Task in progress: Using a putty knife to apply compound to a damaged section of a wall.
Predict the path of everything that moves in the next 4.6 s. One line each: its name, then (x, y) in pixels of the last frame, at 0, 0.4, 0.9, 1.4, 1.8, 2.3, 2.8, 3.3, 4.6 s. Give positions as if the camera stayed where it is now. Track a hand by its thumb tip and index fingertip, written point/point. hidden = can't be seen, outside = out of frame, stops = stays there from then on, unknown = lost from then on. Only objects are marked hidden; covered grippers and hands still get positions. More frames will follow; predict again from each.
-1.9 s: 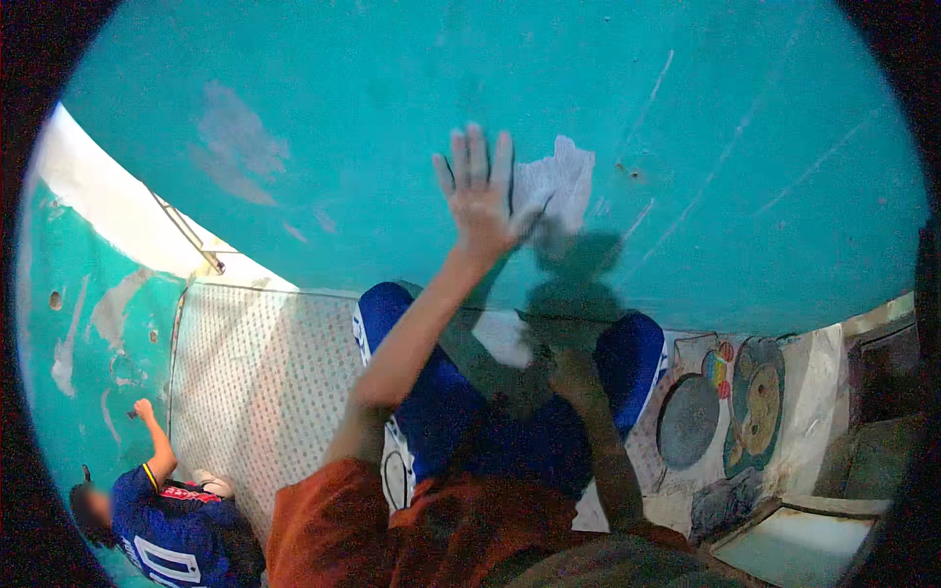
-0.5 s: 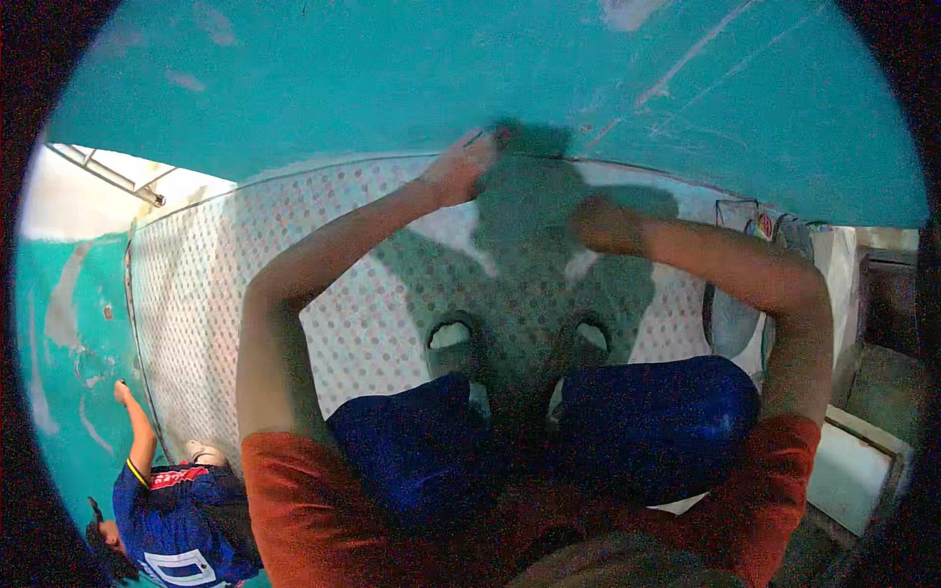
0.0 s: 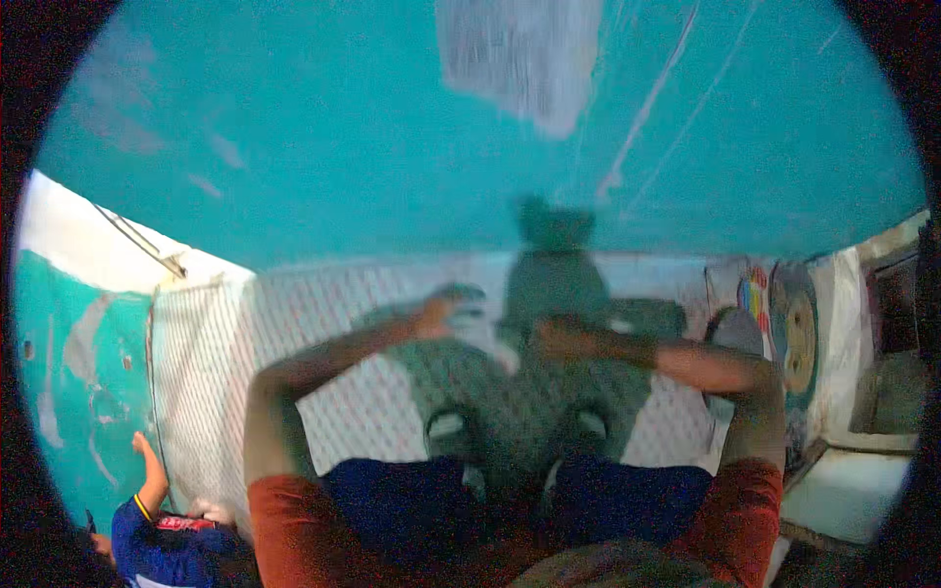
black-handled putty knife: (522, 341) (474, 337) (478, 325) (483, 339) (491, 340) (490, 338) (499, 327) (501, 315) (501, 316)
small piece of sandpaper: (459, 309) (436, 316) (427, 289) (449, 327) (455, 330) (451, 335) (432, 302) (426, 287) (425, 294)
left hand: (465, 333)/(482, 309) (443, 345)/(457, 322) (450, 325)/(465, 303) (453, 346)/(437, 326) (457, 345)/(455, 322) (451, 346)/(451, 325) (435, 311)/(440, 307) (431, 300)/(430, 296) (434, 305)/(436, 304)
right hand: (541, 346)/(541, 339) (485, 354)/(490, 345) (488, 351)/(497, 347) (497, 359)/(508, 353) (506, 362)/(520, 352) (507, 354)/(521, 342) (513, 346)/(525, 337) (517, 331)/(529, 317) (515, 337)/(525, 326)

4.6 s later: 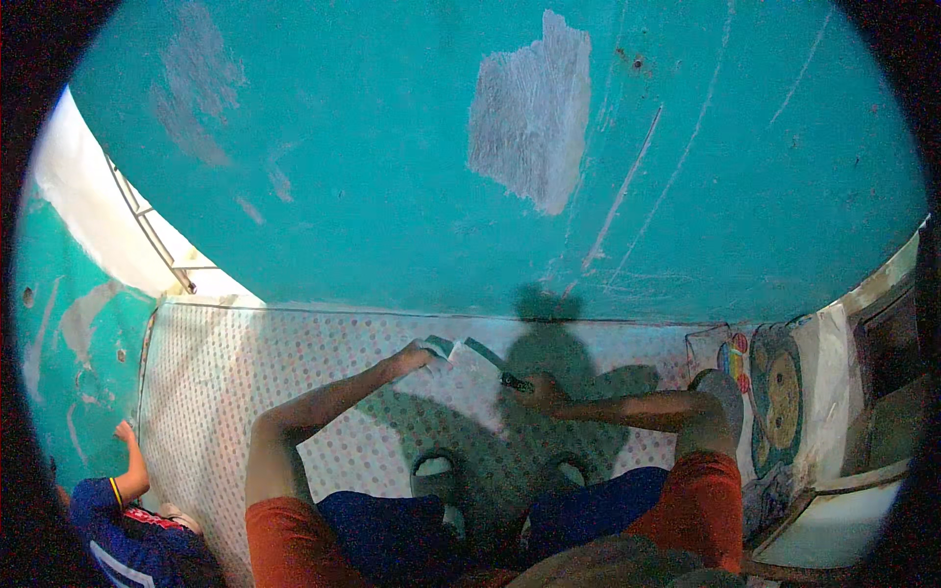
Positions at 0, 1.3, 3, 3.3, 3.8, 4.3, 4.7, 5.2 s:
black-handled putty knife: (500, 376) (503, 378) (521, 241) (563, 182) (556, 182) (554, 163) (550, 180) (549, 170)
small piece of sandpaper: (434, 348) (438, 350) (436, 200) (535, 106) (535, 99) (529, 69) (531, 94) (533, 74)
left hand: (441, 359)/(442, 359) (444, 359)/(446, 364) (437, 183)/(452, 189) (543, 73)/(573, 96) (539, 74)/(567, 89) (528, 46)/(562, 66) (528, 64)/(560, 72) (541, 49)/(570, 60)
right hand: (511, 396)/(521, 388) (513, 397)/(522, 391) (526, 291)/(523, 273) (555, 238)/(556, 216) (551, 228)/(549, 212) (551, 217)/(541, 196) (548, 222)/(544, 205) (548, 209)/(543, 184)

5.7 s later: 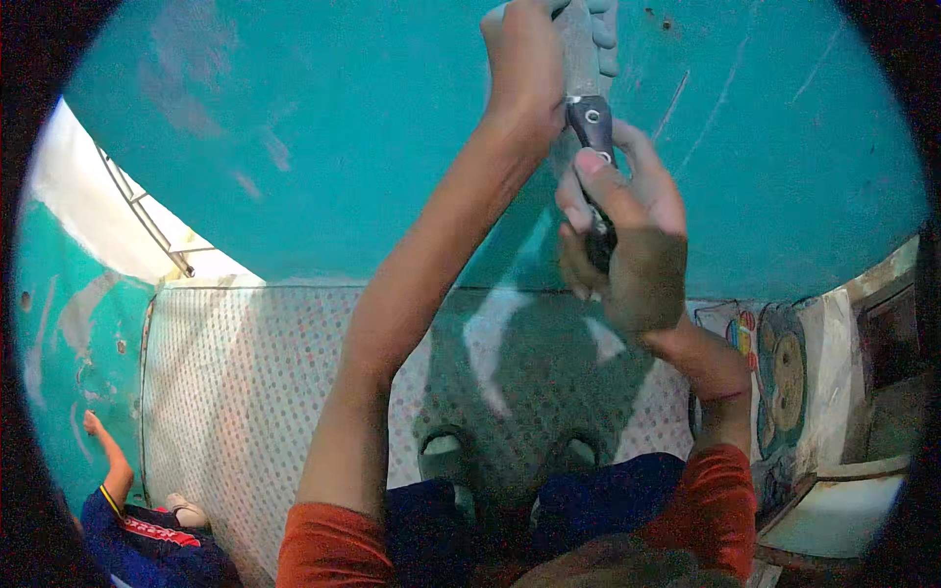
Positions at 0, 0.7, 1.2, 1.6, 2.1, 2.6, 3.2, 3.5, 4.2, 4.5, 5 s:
black-handled putty knife: (588, 107) (594, 128) (598, 134) (592, 108) (598, 95) (600, 110) (604, 85) (608, 91) (601, 122) (607, 111) (604, 122)
small piece of sandpaper: (560, 10) (571, 34) (572, 42) (561, 18) (565, 17) (568, 15) hidden hidden (568, 30) (571, 15) (572, 29)
left hand: (560, 1)/(587, 10) (574, 17)/(602, 28) (570, 11)/(593, 19) (576, 2)/(604, 17) outside outside/(590, 2) outside outside outside/(604, 6) outside/(610, 7) (577, 9)/(602, 16)
right hand: (590, 156)/(576, 137) (598, 167)/(585, 149) (603, 176)/(592, 154) (599, 147)/(588, 126) (604, 141)/(592, 120) (610, 148)/(593, 128) (612, 133)/(595, 115) (615, 142)/(594, 124) (607, 162)/(593, 146) (615, 150)/(601, 132) (616, 157)/(597, 144)

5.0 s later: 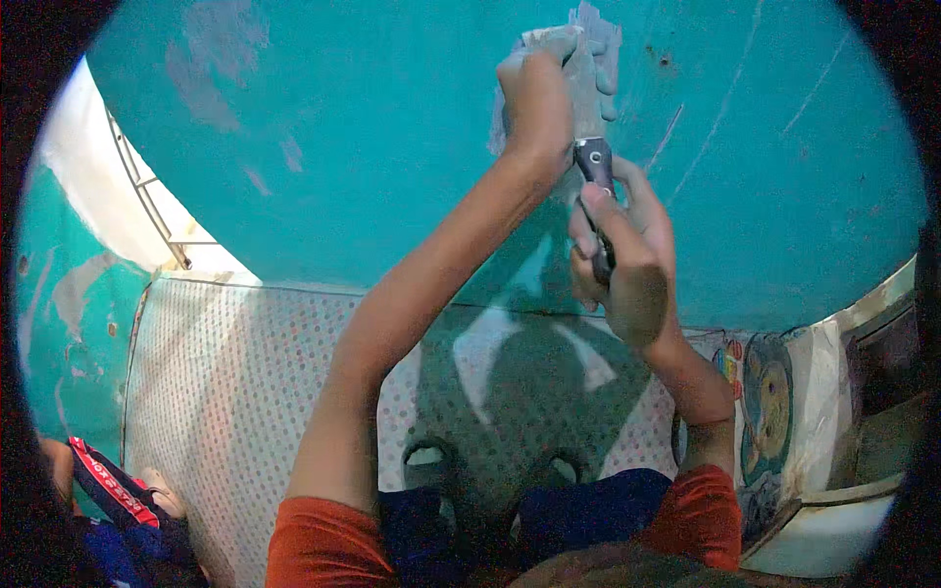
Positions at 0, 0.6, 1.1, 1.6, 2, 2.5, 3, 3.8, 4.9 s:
black-handled putty knife: (591, 144) (603, 134) (595, 123) (597, 142) (593, 135) (592, 139) (587, 144) (583, 138) (591, 133)
small piece of sandpaper: (568, 56) (571, 45) (550, 40) (574, 60) (576, 49) (577, 54) (571, 60) (569, 54) (570, 47)
left hand: (573, 38)/(596, 45) (573, 29)/(599, 40) (538, 6)/(566, 31) (583, 38)/(611, 64) (585, 10)/(603, 42) (577, 26)/(605, 55) (579, 35)/(598, 56) (576, 28)/(597, 45) (575, 17)/(605, 38)
right hand: (599, 176)/(583, 164) (610, 173)/(596, 161) (600, 177)/(628, 140) (623, 185)/(585, 185) (618, 172)/(599, 209) (622, 168)/(598, 210) (615, 183)/(594, 216) (602, 182)/(573, 204) (624, 170)/(596, 163)

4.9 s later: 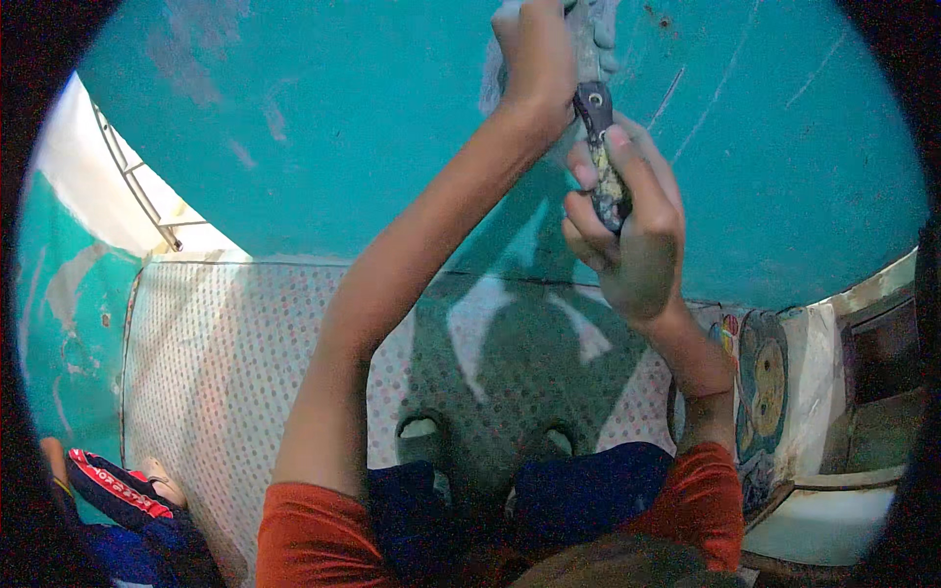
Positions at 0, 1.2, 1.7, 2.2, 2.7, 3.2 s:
black-handled putty knife: (591, 93) (591, 108) (591, 103) (596, 88) (599, 80) (554, 321)
small piece of sandpaper: (569, 7) (575, 24) (573, 21) (575, 4) outside (447, 274)
left hand: outside outside/(599, 13) outside/(593, 14) outside/(601, 4) outside (450, 261)/(443, 268)
right hand: (627, 129)/(597, 123) (623, 144)/(593, 141) (625, 144)/(597, 132) (628, 132)/(593, 122) (633, 127)/(596, 120) (554, 330)/(554, 319)

